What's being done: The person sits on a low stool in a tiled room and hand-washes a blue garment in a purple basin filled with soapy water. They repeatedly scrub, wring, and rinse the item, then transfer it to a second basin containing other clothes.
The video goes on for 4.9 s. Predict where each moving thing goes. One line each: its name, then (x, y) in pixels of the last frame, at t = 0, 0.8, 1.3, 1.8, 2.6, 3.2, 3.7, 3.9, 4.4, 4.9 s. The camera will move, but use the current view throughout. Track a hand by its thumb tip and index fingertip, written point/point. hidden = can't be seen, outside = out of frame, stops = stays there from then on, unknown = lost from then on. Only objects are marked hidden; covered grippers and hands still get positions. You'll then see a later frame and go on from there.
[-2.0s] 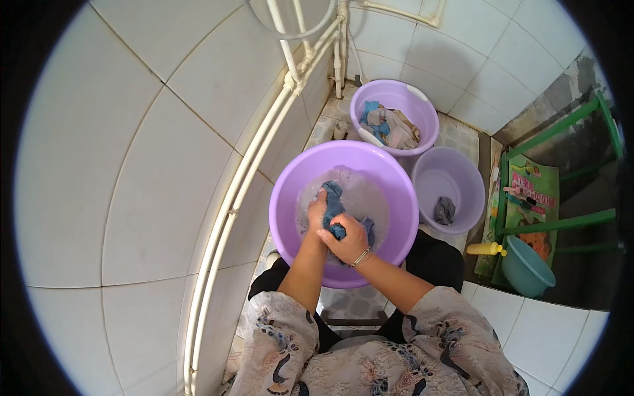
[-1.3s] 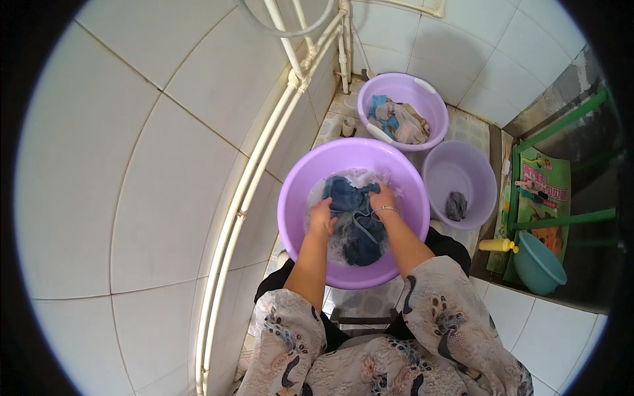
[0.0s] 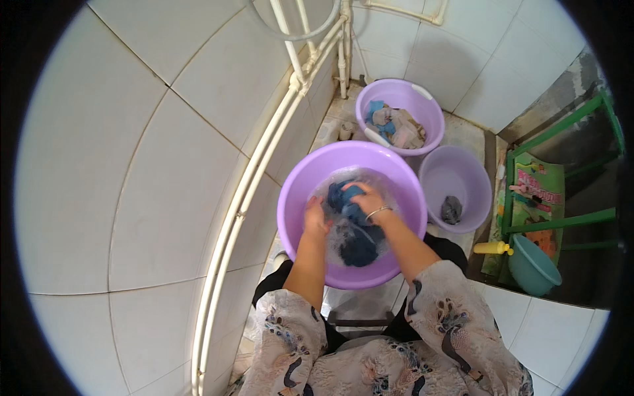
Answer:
blue garment: (354, 220) (348, 216) (338, 223) (356, 227) (353, 231) (351, 248) (355, 229) (354, 222) (338, 214) (334, 222)
left hand: (319, 196)/(320, 199) (320, 195)/(319, 196) (321, 185)/(330, 187) (339, 192)/(342, 195) (332, 195)/(343, 198) (331, 195)/(342, 195) (343, 224)/(329, 194) (347, 213)/(339, 189) (312, 195)/(314, 185) (309, 194)/(314, 195)
right hand: (355, 200)/(349, 191) (355, 194)/(359, 187) (334, 219)/(335, 216) (357, 183)/(362, 186) (347, 193)/(354, 196) (339, 206)/(345, 209) (351, 200)/(359, 198) (352, 195)/(356, 184) (371, 207)/(360, 200) (363, 245)/(362, 208)

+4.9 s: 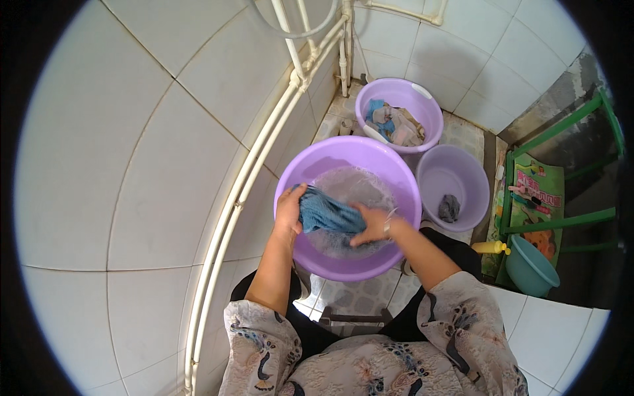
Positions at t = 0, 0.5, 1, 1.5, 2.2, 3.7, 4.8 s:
blue garment: (329, 215) (349, 208) (346, 228) (347, 220) (354, 211) (322, 219) (360, 219)
left hand: (305, 186)/(310, 188) (340, 210)/(329, 193) (338, 243)/(337, 216) (322, 205)/(323, 204) (332, 219)/(333, 200) (302, 199)/(316, 184) (334, 222)/(340, 210)
right hand: (357, 238)/(358, 202) (365, 196)/(367, 176) (363, 242)/(356, 205) (369, 204)/(368, 198) (357, 183)/(348, 187) (346, 215)/(346, 217) (368, 206)/(364, 185)

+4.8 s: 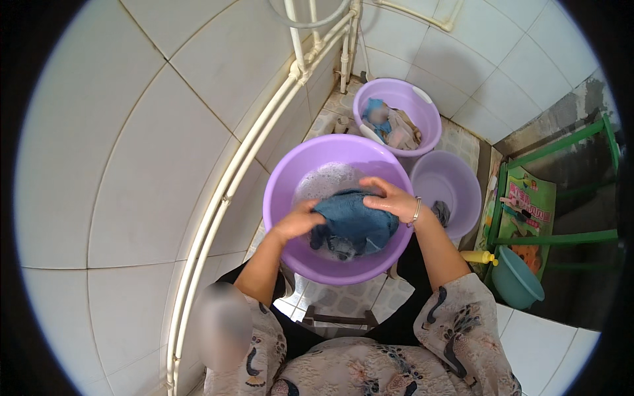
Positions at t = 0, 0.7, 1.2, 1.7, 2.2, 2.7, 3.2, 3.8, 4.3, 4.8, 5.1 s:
blue garment: (353, 222) (338, 215) (330, 214) (345, 216) (324, 219) (328, 211) (333, 217) (347, 219) (348, 211) (337, 226) (333, 230)
left hand: (325, 223)/(333, 211) (315, 191)/(316, 190) (316, 181)/(324, 181) (328, 186)/(332, 191) (314, 179)/(320, 182) (318, 181)/(326, 184) (321, 193)/(315, 188) (329, 184)/(340, 190) (336, 179)/(347, 183) (324, 188)/(330, 192) (323, 198)/(327, 197)
right hand: (363, 210)/(360, 187) (348, 190)/(352, 187) (334, 196)/(334, 188) (350, 176)/(358, 176) (324, 206)/(325, 197) (321, 203)/(326, 201) (343, 193)/(351, 188) (347, 185)/(354, 185) (363, 175)/(363, 170) (328, 203)/(334, 200) (330, 200)/(334, 202)

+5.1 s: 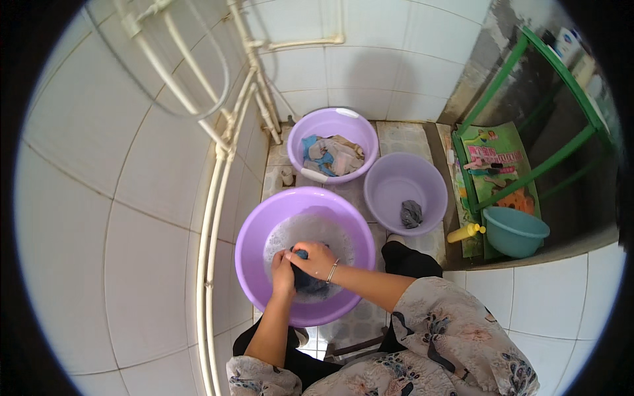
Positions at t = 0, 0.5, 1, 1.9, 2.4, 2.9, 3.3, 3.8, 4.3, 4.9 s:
blue garment: (306, 276) (311, 280) (323, 281) (320, 294) (317, 287) (299, 281) (298, 288) (309, 291) (277, 283) (305, 276)
left hand: (287, 252)/(291, 250) (295, 257)/(298, 256) (311, 270)/(312, 266) (305, 287)/(302, 277) (296, 274)/(296, 272) (260, 261)/(271, 257) (272, 249)/(284, 250) (284, 251)/(295, 249) (250, 262)/(266, 254) (258, 258)/(273, 257)
right hand: (289, 254)/(296, 253) (301, 271)/(303, 261) (331, 264)/(327, 258) (318, 279)/(313, 272) (318, 255)/(315, 248) (300, 274)/(293, 256) (284, 274)/(283, 266) (288, 258)/(293, 258) (287, 271)/(287, 258) (272, 282)/(276, 264)

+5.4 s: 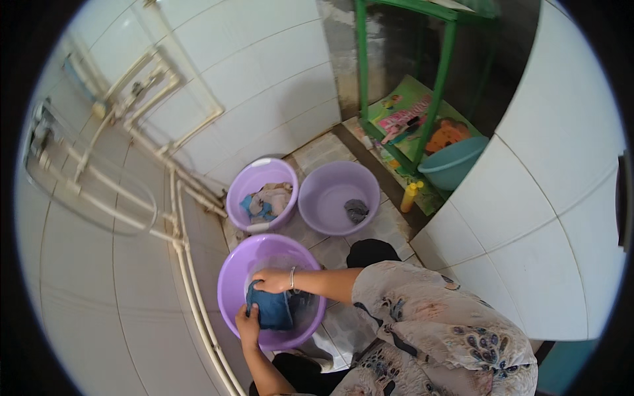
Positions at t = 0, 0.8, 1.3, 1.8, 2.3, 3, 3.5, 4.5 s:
blue garment: (271, 307) (281, 306) (264, 303) (271, 291) (285, 295) (284, 289) (271, 297) (294, 296)
left hand: (253, 304)/(254, 306) (253, 290)/(269, 290) (239, 302)/(243, 294) (252, 288)/(259, 283) (262, 284)/(271, 281) (282, 297)/(266, 290) (248, 292)/(262, 283) (287, 306)/(269, 304)
right hand: (255, 288)/(255, 286) (258, 288)/(270, 289) (283, 297)/(283, 291) (264, 294)/(261, 281) (257, 278)/(267, 274) (304, 283)/(292, 269) (277, 304)/(275, 300) (297, 277)/(292, 263)

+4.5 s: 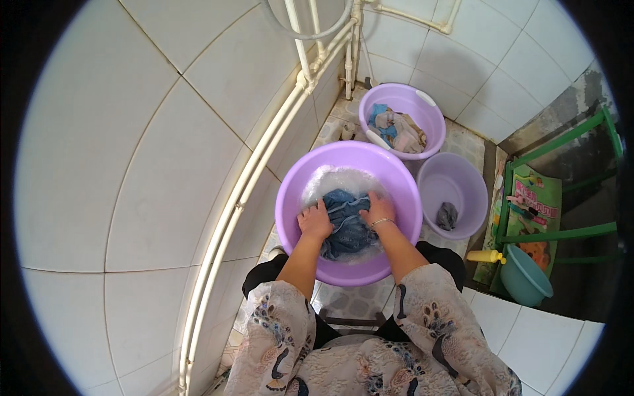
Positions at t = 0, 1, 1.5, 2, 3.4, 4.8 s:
blue garment: (346, 222) (349, 227) (363, 222) (342, 219) (352, 240) (360, 231)
left hand: (332, 224)/(318, 206) (339, 201)/(347, 203) (357, 207)/(362, 210) (325, 191)/(337, 198) (326, 182)/(342, 193) (339, 185)/(352, 194)
right hand: (365, 210)/(373, 195) (344, 199)/(352, 195) (365, 176)/(370, 177) (333, 204)/(339, 208) (338, 193)/(345, 202) (350, 185)/(353, 194)

